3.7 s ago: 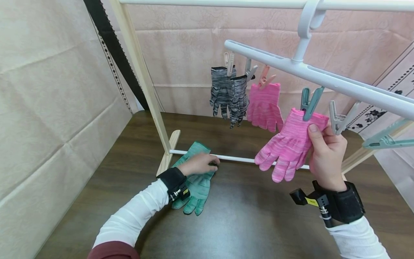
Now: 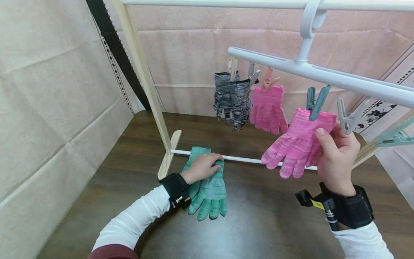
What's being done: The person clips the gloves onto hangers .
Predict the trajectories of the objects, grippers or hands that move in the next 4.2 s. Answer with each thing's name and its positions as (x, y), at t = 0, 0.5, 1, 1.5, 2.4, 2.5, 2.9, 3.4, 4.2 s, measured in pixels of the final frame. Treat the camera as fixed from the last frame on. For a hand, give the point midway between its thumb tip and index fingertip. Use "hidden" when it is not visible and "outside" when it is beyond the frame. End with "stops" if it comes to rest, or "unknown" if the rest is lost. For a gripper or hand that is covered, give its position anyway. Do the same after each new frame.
green knit glove: (212, 190) (211, 191) (210, 191) (210, 190) (216, 193) (218, 194) (225, 193) (237, 191) hidden
left hand: (221, 163) (221, 165) (220, 165) (219, 163) (224, 168) (225, 169) (226, 167) (231, 167) unknown
right hand: (319, 123) (333, 123) (336, 118) (335, 114) (330, 110) (329, 110) (329, 111) (331, 110) (346, 106)

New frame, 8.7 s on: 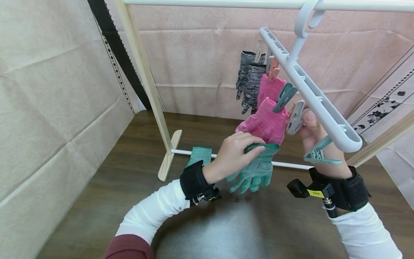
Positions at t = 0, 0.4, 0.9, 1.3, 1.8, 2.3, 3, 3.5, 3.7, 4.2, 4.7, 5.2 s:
pale blue clip hanger: (296, 71) (295, 72) (293, 76) (294, 81) (293, 82) (291, 84) (292, 85) (291, 84) (291, 84) (289, 79) (291, 83) (292, 83)
green knit glove: (257, 166) (261, 166) (264, 167) (268, 170) (270, 172) (270, 173) (274, 173) (274, 171) (274, 173) (269, 166) (268, 173) (271, 167)
left hand: (263, 147) (269, 144) (272, 143) (275, 145) (279, 145) (279, 145) (282, 144) (282, 140) (282, 140) (276, 136) (279, 143) (282, 137)
right hand: (299, 107) (298, 108) (298, 115) (297, 120) (295, 124) (293, 126) (295, 128) (295, 126) (295, 127) (293, 120) (295, 127) (296, 126)

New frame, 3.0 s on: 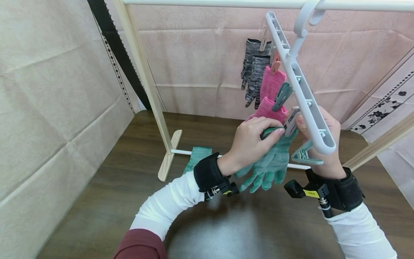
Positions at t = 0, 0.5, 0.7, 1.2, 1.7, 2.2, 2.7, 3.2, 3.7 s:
green knit glove: (272, 158) (272, 156) (272, 158) (267, 152) (266, 158) (270, 153) (274, 149) (273, 149) (274, 152)
left hand: (281, 130) (281, 126) (282, 127) (276, 122) (279, 129) (282, 124) (286, 121) (283, 123) (281, 129)
right hand: (295, 112) (295, 111) (295, 111) (294, 104) (295, 111) (297, 110) (302, 106) (301, 107) (299, 117)

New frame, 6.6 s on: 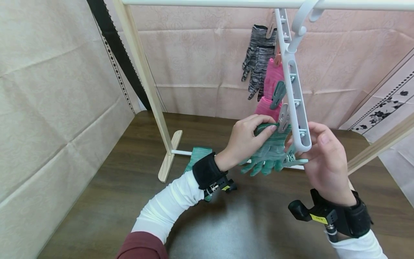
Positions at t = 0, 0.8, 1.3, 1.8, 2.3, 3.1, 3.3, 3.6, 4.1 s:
left hand: (273, 126) (272, 125) (271, 125) (265, 131) (253, 134) (228, 144) (223, 146) (213, 146) (204, 150)
right hand: (308, 132) (293, 150) (288, 148) (289, 152) stops

